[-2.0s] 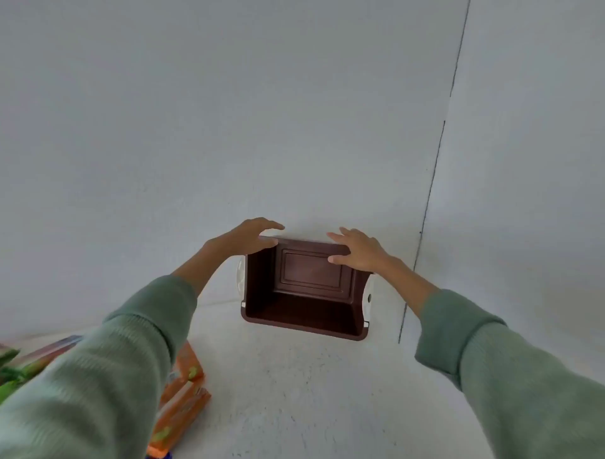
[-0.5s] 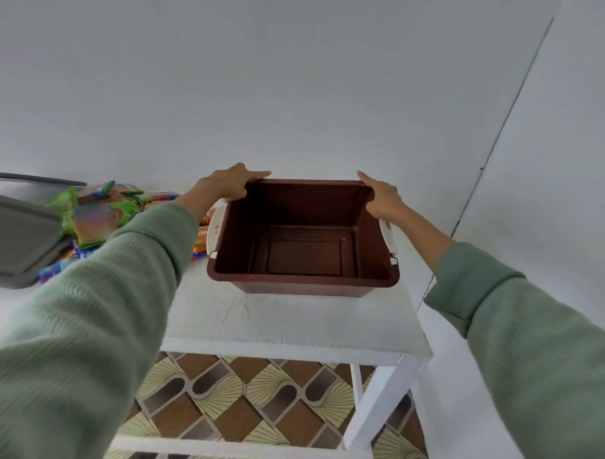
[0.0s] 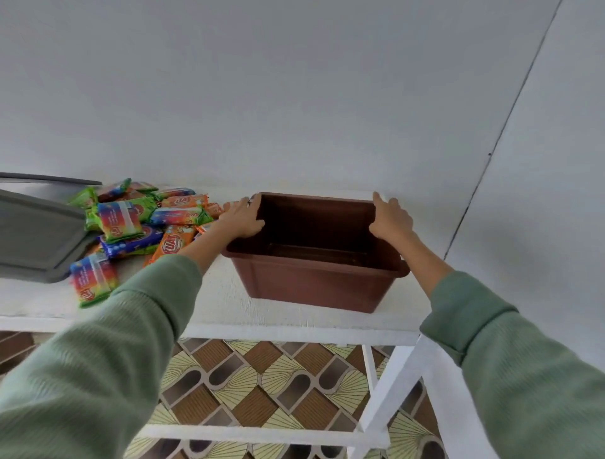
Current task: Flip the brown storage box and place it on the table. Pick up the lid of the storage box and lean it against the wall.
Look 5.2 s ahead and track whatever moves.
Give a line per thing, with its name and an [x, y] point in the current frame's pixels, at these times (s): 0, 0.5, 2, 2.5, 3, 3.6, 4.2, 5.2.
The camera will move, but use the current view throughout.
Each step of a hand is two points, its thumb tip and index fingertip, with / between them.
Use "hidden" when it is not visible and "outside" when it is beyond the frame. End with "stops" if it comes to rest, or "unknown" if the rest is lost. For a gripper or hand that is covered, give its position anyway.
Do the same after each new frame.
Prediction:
gray box lid: [40, 235] [40, 235] [40, 235] [40, 250] [3, 212] [196, 87] [326, 155] [322, 155]
left hand: [259, 220]/[256, 191] [248, 228]/[249, 194] [42, 198]/[18, 181] outside outside [182, 92]/[129, 32] [313, 150]/[296, 107] [298, 141]/[284, 107]
right hand: [379, 222]/[377, 190] [379, 209]/[390, 209] [137, 172]/[146, 142] outside outside/[0, 145] [210, 83]/[225, 40] [339, 146]/[361, 114] [331, 140]/[347, 110]

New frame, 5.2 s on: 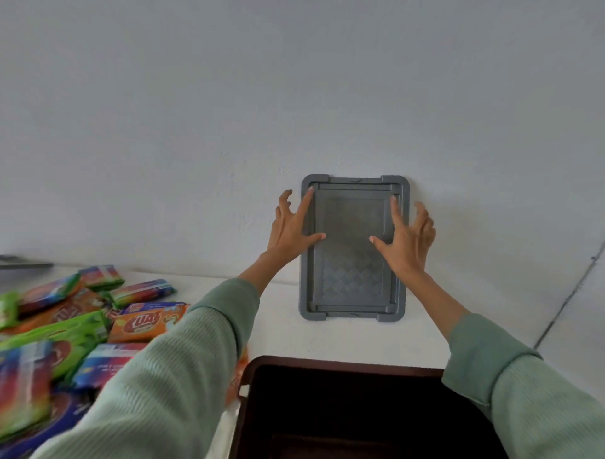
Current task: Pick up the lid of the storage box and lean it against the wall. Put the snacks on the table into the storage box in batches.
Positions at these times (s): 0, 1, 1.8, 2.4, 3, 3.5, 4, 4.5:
rainbow snack pack: [23, 388] [8, 383] [69, 322] [316, 426] outside outside outside outside
orange snack pack: [147, 323] [128, 327] [154, 279] [416, 423] outside outside outside outside
left hand: [325, 234]/[308, 187] [64, 363]/[27, 335] [103, 328]/[109, 280] [341, 458]/[359, 367] outside/[350, 414] outside/[336, 421] outside/[334, 425] [197, 359]/[205, 335]
right hand: [372, 235]/[397, 196] [121, 339]/[125, 306] [155, 295]/[153, 250] [381, 417]/[368, 343] outside/[378, 417] outside/[376, 430] outside/[372, 428] [226, 370]/[229, 317]

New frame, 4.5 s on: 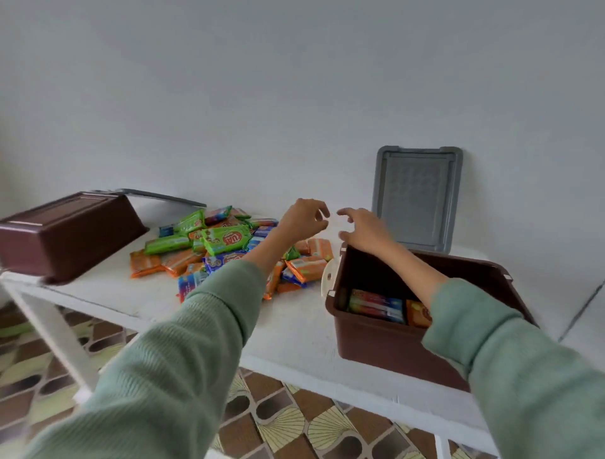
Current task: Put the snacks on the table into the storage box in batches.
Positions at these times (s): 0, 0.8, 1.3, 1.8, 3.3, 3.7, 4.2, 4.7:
blue snack pack: [225, 260] [225, 260] [234, 265] [226, 235] [392, 301] [393, 301] [382, 297] [382, 297]
orange snack pack: [273, 279] [273, 279] [268, 274] [265, 253] [430, 309] [429, 309] [428, 303] [428, 303]
left hand: [326, 222]/[327, 215] [241, 270]/[236, 246] [246, 274]/[238, 248] [239, 248]/[228, 219] [375, 309]/[399, 283] [383, 308]/[398, 284] [296, 217]/[298, 206] [238, 254]/[230, 228]
right hand: [338, 231]/[338, 210] [243, 282]/[254, 259] [256, 285]/[268, 256] [246, 254]/[269, 233] [429, 309]/[410, 286] [424, 314]/[410, 287] [323, 227]/[324, 209] [260, 271]/[248, 239]

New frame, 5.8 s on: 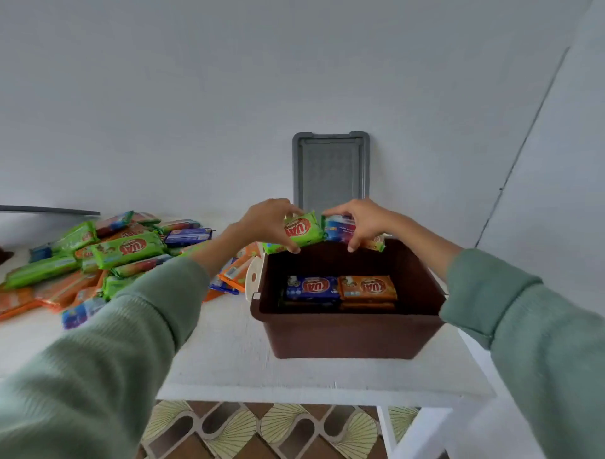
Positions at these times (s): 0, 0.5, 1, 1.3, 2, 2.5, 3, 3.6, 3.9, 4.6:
green snack pack: [294, 232] [319, 283] [320, 280] [319, 280] [316, 279] [313, 278] [313, 278] [313, 278] [313, 278] hidden
rainbow snack pack: [348, 231] [362, 285] [360, 283] [360, 282] [366, 282] [371, 282] [371, 282] [371, 282] [371, 282] hidden
green snack pack: [128, 249] [128, 249] [128, 249] [128, 249] [128, 249] [126, 248] [127, 239] [273, 218] [319, 266] [315, 276]
green snack pack: hidden [193, 261] [193, 261] [193, 261] [193, 261] [187, 266] [186, 243] [345, 232] [374, 260] [370, 275]
left hand: [300, 250]/[303, 213] [319, 298]/[331, 264] [327, 292]/[331, 264] [328, 291]/[329, 266] [143, 237]/[145, 215] [150, 256]/[139, 231] [149, 246]/[127, 219] [284, 231]/[287, 201] [331, 281]/[336, 249] [324, 287]/[331, 263]
right hand: [347, 253]/[324, 213] [360, 291]/[343, 265] [365, 299]/[346, 265] [355, 297]/[344, 264] [189, 260]/[171, 232] [202, 270]/[165, 257] [198, 250]/[169, 230] [340, 249]/[323, 215] [369, 277]/[349, 242] [364, 288]/[347, 260]

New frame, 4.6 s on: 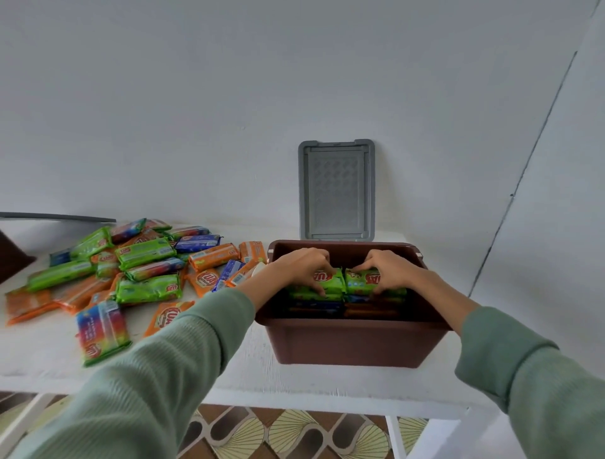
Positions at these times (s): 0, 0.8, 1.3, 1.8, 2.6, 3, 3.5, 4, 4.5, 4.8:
rainbow snack pack: [102, 331] [102, 331] [91, 339] [92, 338] [293, 248] [325, 275] [325, 273] [319, 272] stops
orange snack pack: [167, 317] [167, 317] [175, 335] [176, 331] [356, 243] [372, 276] [371, 274] [376, 279] stops
left hand: [326, 293]/[333, 269] [128, 289]/[126, 275] [93, 356]/[113, 317] [115, 340]/[115, 304] [298, 264]/[318, 233] [323, 287]/[343, 267] [327, 285]/[342, 259] [316, 254]/[317, 241] [179, 248]/[177, 235] [180, 270]/[173, 256]
right hand: [367, 295]/[350, 267] [159, 300]/[159, 274] [146, 344]/[153, 335] [155, 341]/[148, 311] [346, 260]/[326, 220] [374, 288]/[354, 260] [362, 288]/[346, 263] [329, 260]/[322, 241] [219, 240]/[209, 222] [212, 270]/[196, 249]

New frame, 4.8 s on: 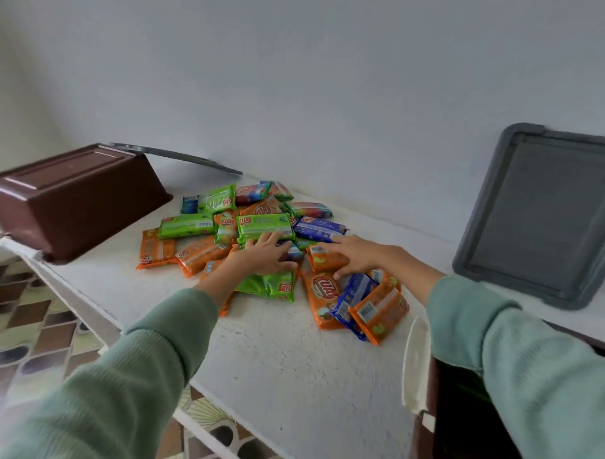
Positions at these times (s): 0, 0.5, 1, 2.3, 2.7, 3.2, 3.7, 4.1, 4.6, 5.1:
rainbow snack pack: [282, 254] [279, 270] [311, 239] outside outside [457, 431] stops
orange snack pack: [329, 258] [332, 258] [380, 228] outside outside outside hidden hidden hidden hidden
green snack pack: [267, 284] [267, 284] [267, 284] [267, 284] [267, 284] [267, 284] [267, 284] [274, 309] [277, 285] [281, 283]
blue snack pack: [352, 303] [352, 303] [352, 303] [352, 303] [352, 303] [352, 303] [352, 303] [351, 303] [345, 286] [333, 276]
left hand: [296, 264]/[291, 241] [294, 278]/[292, 250] [335, 248]/[334, 216] outside/[500, 435] outside/[506, 437] [551, 426]/[554, 404] [324, 270]/[324, 245] [290, 324]/[298, 282] [296, 283]/[282, 255] [300, 283]/[280, 258]
right hand: [331, 276]/[318, 239] [334, 280]/[316, 241] [369, 245]/[364, 203] outside outside [570, 411]/[543, 383] [355, 279]/[335, 252] [351, 300]/[343, 288] [340, 277]/[336, 273] [340, 297]/[325, 257]

